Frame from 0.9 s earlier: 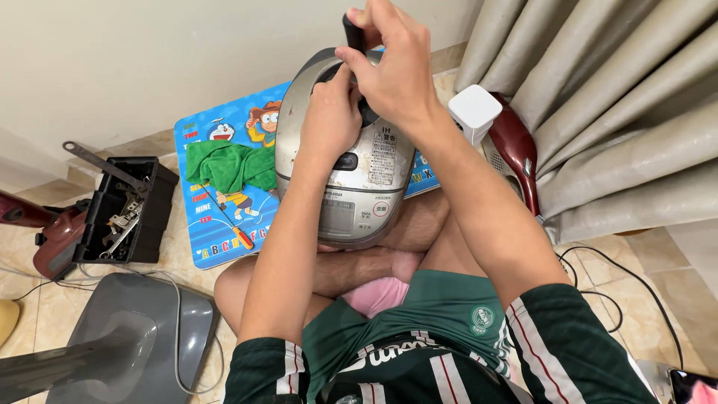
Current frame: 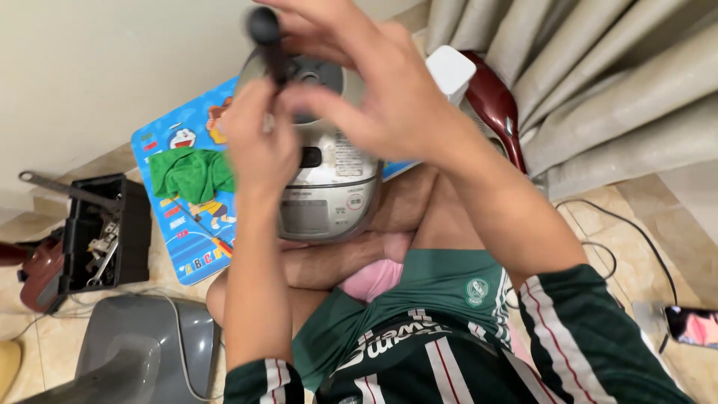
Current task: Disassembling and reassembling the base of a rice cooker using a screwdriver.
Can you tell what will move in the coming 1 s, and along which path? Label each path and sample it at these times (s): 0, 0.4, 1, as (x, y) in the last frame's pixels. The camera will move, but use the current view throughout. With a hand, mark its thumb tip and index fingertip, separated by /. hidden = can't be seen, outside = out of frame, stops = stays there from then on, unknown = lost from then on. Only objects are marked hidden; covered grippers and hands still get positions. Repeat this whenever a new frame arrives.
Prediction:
black-handled screwdriver: (274, 62) (136, 230) (177, 223)
left hand: (255, 118)/(262, 100) (168, 252)/(176, 255) (187, 244)/(183, 244)
right hand: (317, 122)/(300, 13) (554, 184)/(559, 170) (508, 195)/(529, 189)

